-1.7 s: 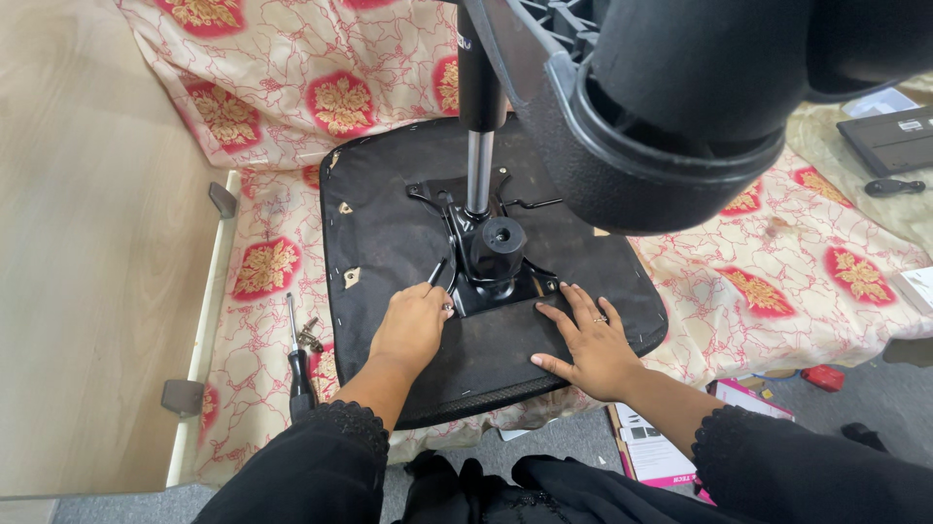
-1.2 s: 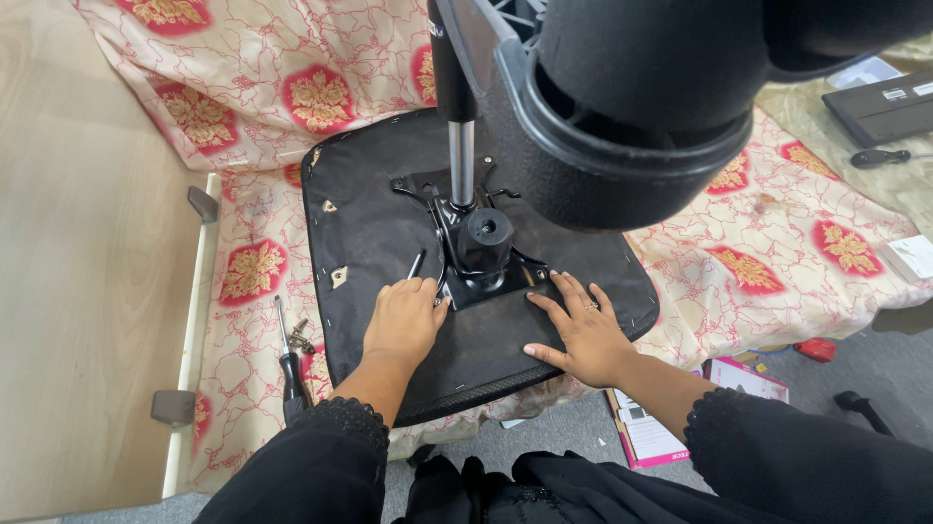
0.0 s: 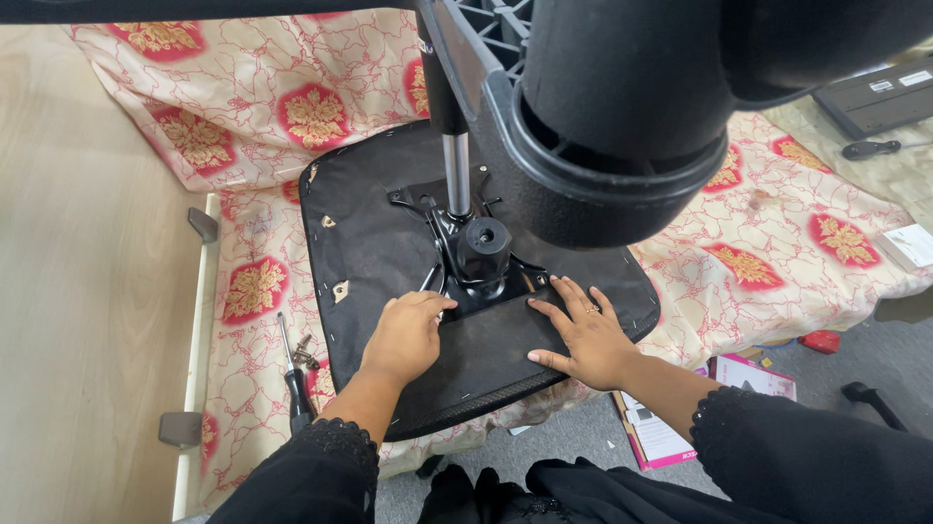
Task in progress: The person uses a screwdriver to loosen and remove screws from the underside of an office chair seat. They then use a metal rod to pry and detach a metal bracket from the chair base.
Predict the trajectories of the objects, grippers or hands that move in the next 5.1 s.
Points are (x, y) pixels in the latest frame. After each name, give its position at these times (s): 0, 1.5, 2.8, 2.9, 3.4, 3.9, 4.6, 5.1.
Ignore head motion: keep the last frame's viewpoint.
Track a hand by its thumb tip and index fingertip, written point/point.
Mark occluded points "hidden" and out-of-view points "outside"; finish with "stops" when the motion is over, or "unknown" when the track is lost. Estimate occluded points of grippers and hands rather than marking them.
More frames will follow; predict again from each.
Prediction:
left hand: (436, 318)/(453, 305) (453, 314)/(434, 312) (446, 319)/(430, 308) (446, 324)/(434, 302) (443, 317)/(437, 312) (450, 315)/(431, 313) (449, 316)/(433, 313) (437, 320)/(445, 307)

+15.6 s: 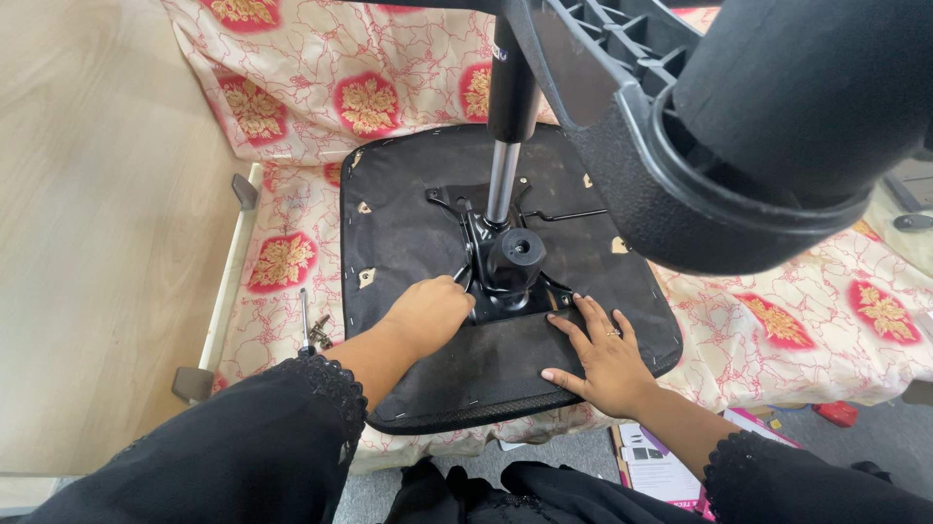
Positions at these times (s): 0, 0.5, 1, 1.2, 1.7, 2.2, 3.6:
red and black screwdriver: (458, 277) (456, 278) (456, 278) (456, 277) (456, 278) (455, 281) (413, 302)
left hand: (456, 314)/(459, 314) (462, 312)/(453, 318) (465, 317)/(461, 315) (465, 319)/(462, 317) (462, 318)/(455, 324) (457, 318)/(441, 310) (398, 354)/(415, 322)

